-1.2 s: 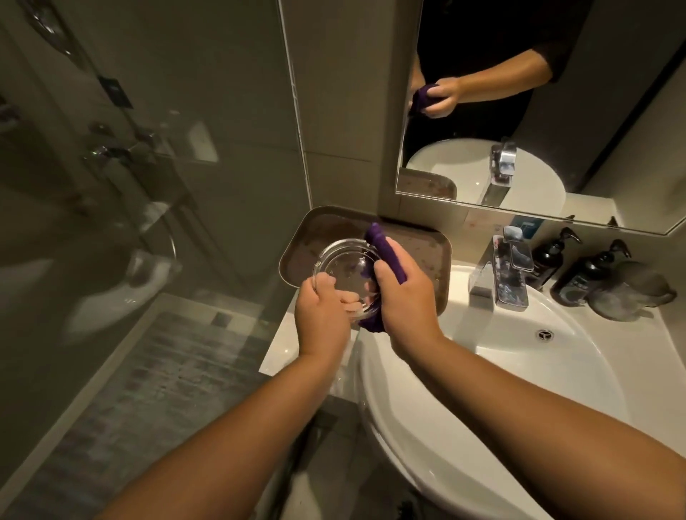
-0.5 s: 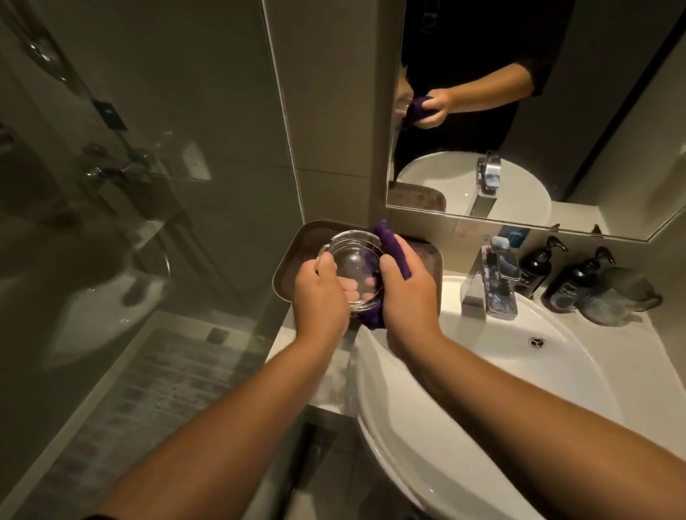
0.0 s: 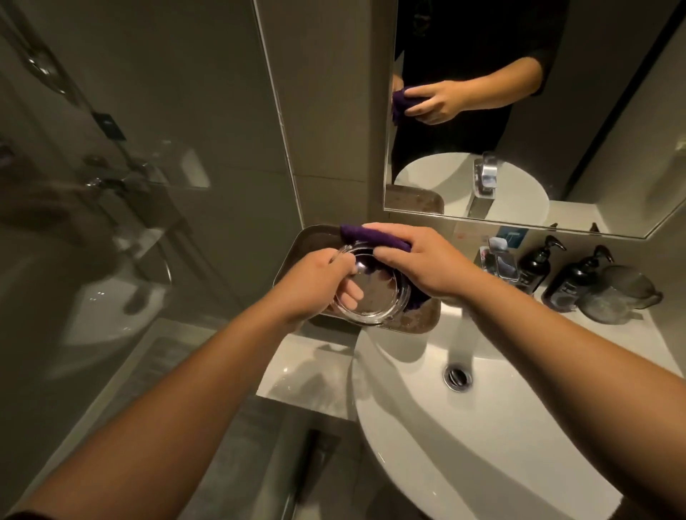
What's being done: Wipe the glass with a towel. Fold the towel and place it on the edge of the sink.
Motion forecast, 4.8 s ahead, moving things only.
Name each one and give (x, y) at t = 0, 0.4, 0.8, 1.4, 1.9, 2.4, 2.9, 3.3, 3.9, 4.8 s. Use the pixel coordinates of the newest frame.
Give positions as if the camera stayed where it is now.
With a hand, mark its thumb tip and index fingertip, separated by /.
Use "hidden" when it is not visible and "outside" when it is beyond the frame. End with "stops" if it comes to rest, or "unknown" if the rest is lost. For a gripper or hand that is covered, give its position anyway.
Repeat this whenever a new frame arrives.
small clear glass dish: (370, 285) (354, 279) (340, 298) (323, 362) (308, 364) (307, 369) (299, 367) stops
purple towel: (384, 244) (380, 251) (370, 290) (347, 344) (371, 341) (366, 341) (331, 354) (357, 375) outside outside
left hand: (350, 259)/(357, 272) (324, 260)/(337, 274) (310, 293)/(325, 300) (291, 357)/(284, 359) (276, 363)/(273, 361) (274, 367)/(271, 365) (264, 360)/(275, 370) (337, 357)/(353, 351) (483, 487)/(502, 478) outside
right hand: (375, 248)/(357, 225) (373, 251)/(366, 225) (366, 286)/(363, 264) (339, 346)/(350, 347) (334, 348)/(328, 338) (328, 356)/(322, 339) (310, 348)/(316, 336) (359, 420)/(340, 367) outside/(531, 518) outside

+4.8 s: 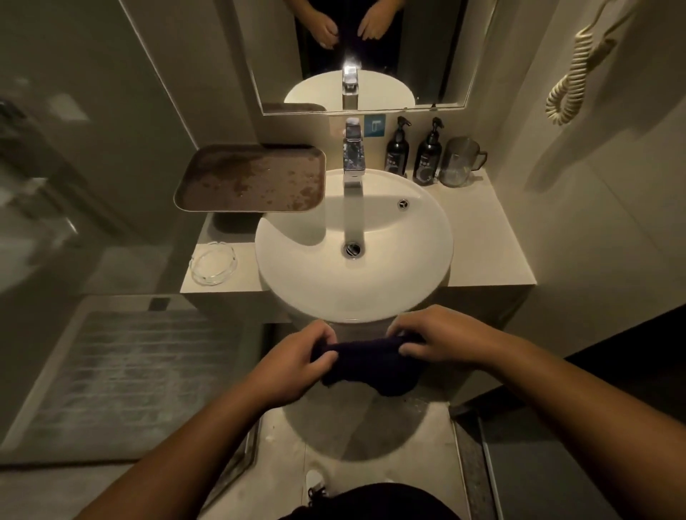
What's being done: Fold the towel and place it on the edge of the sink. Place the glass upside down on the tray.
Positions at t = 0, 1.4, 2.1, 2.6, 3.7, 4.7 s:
small clear glass dish: (213, 263) (213, 263) (213, 263) (213, 264) (209, 259) (233, 169)
purple towel: (372, 362) (340, 320) (322, 325) (322, 325) (322, 325) hidden
left hand: (337, 355)/(334, 351) (324, 323)/(312, 295) (213, 292)/(192, 266) (203, 279)/(183, 253) (201, 272)/(180, 243) (227, 174)/(211, 148)
right hand: (396, 350)/(383, 340) (353, 329)/(357, 298) (240, 290)/(243, 257) (204, 277)/(208, 242) (203, 278)/(201, 240) (232, 179)/(235, 153)

